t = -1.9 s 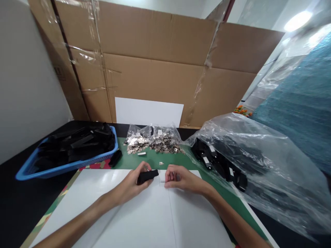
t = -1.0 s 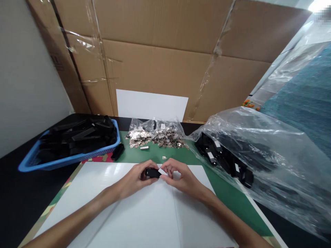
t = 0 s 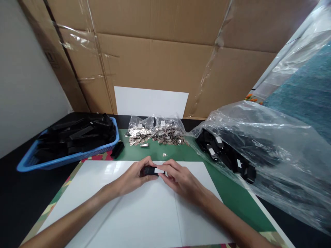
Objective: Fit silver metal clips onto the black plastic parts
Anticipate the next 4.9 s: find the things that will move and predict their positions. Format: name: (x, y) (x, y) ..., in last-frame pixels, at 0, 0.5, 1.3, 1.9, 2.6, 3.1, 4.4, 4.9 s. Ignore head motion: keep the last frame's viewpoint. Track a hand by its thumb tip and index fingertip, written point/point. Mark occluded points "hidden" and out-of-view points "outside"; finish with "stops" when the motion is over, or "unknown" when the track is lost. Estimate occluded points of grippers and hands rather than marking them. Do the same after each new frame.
long silver metal clip: (159, 171) (156, 172) (156, 172) (155, 172) hidden hidden hidden (148, 171)
small square silver clip: (164, 155) (164, 155) (164, 155) (164, 155) (162, 159) (160, 162) hidden (158, 168)
left hand: (158, 175)/(152, 172) (159, 175)/(153, 172) (159, 176)/(155, 172) (158, 176)/(155, 171) (156, 166)/(154, 164) (156, 165)/(156, 163) (156, 170)/(144, 169) (152, 161)/(151, 167)
right hand: (162, 175)/(156, 168) (158, 177)/(154, 169) (157, 177)/(155, 170) (159, 168)/(161, 163) (169, 159)/(166, 159) (164, 164)/(162, 165) (160, 176)/(157, 177) (162, 170)/(159, 171)

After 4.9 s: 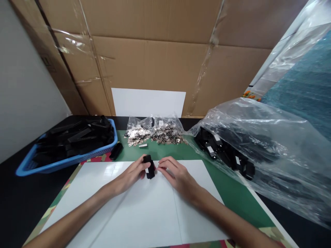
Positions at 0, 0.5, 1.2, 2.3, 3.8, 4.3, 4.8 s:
black plastic housing: (149, 167) (147, 169) (148, 172) (148, 171) (151, 174) (152, 173) (153, 173)
small square silver clip: (156, 167) (161, 162) (156, 166) hidden (159, 164) stops
left hand: (151, 161)/(150, 168) (149, 159)/(149, 171) (153, 160)/(153, 176) (158, 172)/(154, 176) (155, 177)/(158, 164) stops
right hand: (161, 170)/(158, 171) (164, 166)/(160, 161) (162, 171)/(155, 166) (162, 173)/(157, 172) (161, 168)/(159, 165) (168, 163)/(163, 166) (165, 165)/(161, 166)

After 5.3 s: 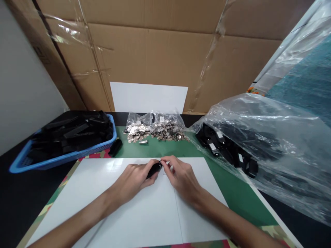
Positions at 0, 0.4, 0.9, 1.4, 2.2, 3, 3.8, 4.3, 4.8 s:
left hand: (155, 174)/(159, 165) (156, 174)/(158, 165) (154, 174)/(157, 163) (155, 173)/(158, 162) (155, 174)/(158, 164) (155, 174)/(159, 165) (155, 171)/(160, 155) (157, 173)/(161, 156) (159, 174)/(162, 156)
right hand: (164, 163)/(161, 162) (162, 164)/(161, 161) (164, 162)/(159, 161) (164, 162)/(160, 162) (165, 162)/(161, 164) (162, 161)/(162, 165) (164, 159)/(159, 158) (166, 162)/(160, 160) (168, 156)/(160, 159)

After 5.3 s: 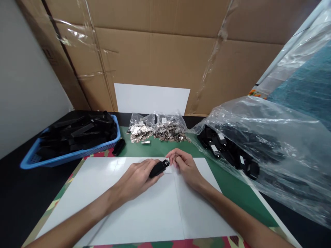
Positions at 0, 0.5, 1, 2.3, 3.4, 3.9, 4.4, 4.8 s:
black plastic housing: (159, 168) (159, 167) (159, 167) (156, 162) (154, 163) stops
left hand: (162, 174)/(162, 165) (160, 172)/(162, 163) (159, 172)/(162, 163) (157, 169)/(164, 159) (156, 164)/(162, 158) (157, 163)/(161, 160) (157, 164)/(161, 161) (158, 165)/(155, 159)
right hand: (175, 156)/(168, 158) (170, 152)/(168, 155) (169, 153)/(171, 155) (177, 156)/(170, 158) (162, 168)/(162, 156) (161, 168)/(162, 162) (161, 169)/(162, 163) (165, 161)/(163, 162)

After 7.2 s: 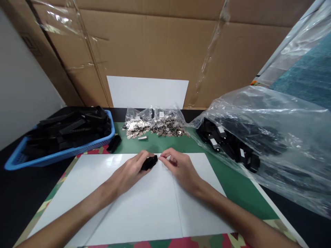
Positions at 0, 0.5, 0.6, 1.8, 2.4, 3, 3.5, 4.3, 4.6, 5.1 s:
black plastic housing: (149, 163) (151, 164) (150, 164) (151, 165) (153, 171) (150, 164) (150, 165) (150, 168) (151, 171) (152, 168)
left hand: (150, 166)/(155, 159) (155, 169)/(154, 162) (155, 169)/(153, 162) (155, 169)/(155, 163) (156, 172)/(159, 165) (150, 165)/(154, 157) (152, 167)/(154, 160) (148, 166)/(158, 158) (148, 168)/(159, 162) (148, 167)/(158, 161)
right hand: (162, 158)/(163, 159) (162, 156)/(161, 158) (162, 156)/(161, 158) (164, 161)/(162, 162) (164, 157)/(159, 152) (163, 158)/(158, 149) (162, 160)/(158, 157) (160, 161)/(159, 158) (159, 164)/(161, 164) (160, 162)/(159, 161)

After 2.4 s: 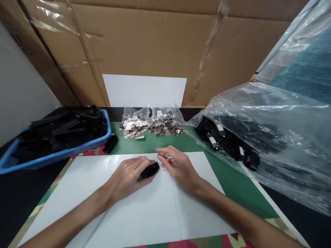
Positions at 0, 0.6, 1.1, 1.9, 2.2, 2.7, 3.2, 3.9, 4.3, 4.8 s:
black plastic housing: (149, 171) (146, 164) (147, 165) (147, 168) (148, 171) (149, 168) (148, 167) (148, 163) (147, 163) (146, 160)
left hand: (153, 172)/(155, 165) (147, 165)/(151, 157) (149, 167)/(150, 160) (145, 166)/(155, 158) (145, 168)/(156, 162) (145, 167)/(154, 161) (145, 169)/(154, 160) (150, 168)/(157, 159) (150, 168)/(158, 160) (148, 165)/(155, 156)
right hand: (161, 157)/(156, 151) (160, 158)/(155, 149) (159, 159)/(154, 157) (156, 161)/(156, 157) (156, 164)/(158, 163) (156, 162)/(156, 161) (157, 159)/(157, 158) (161, 151)/(159, 160) (162, 150)/(161, 162) (160, 153)/(159, 163)

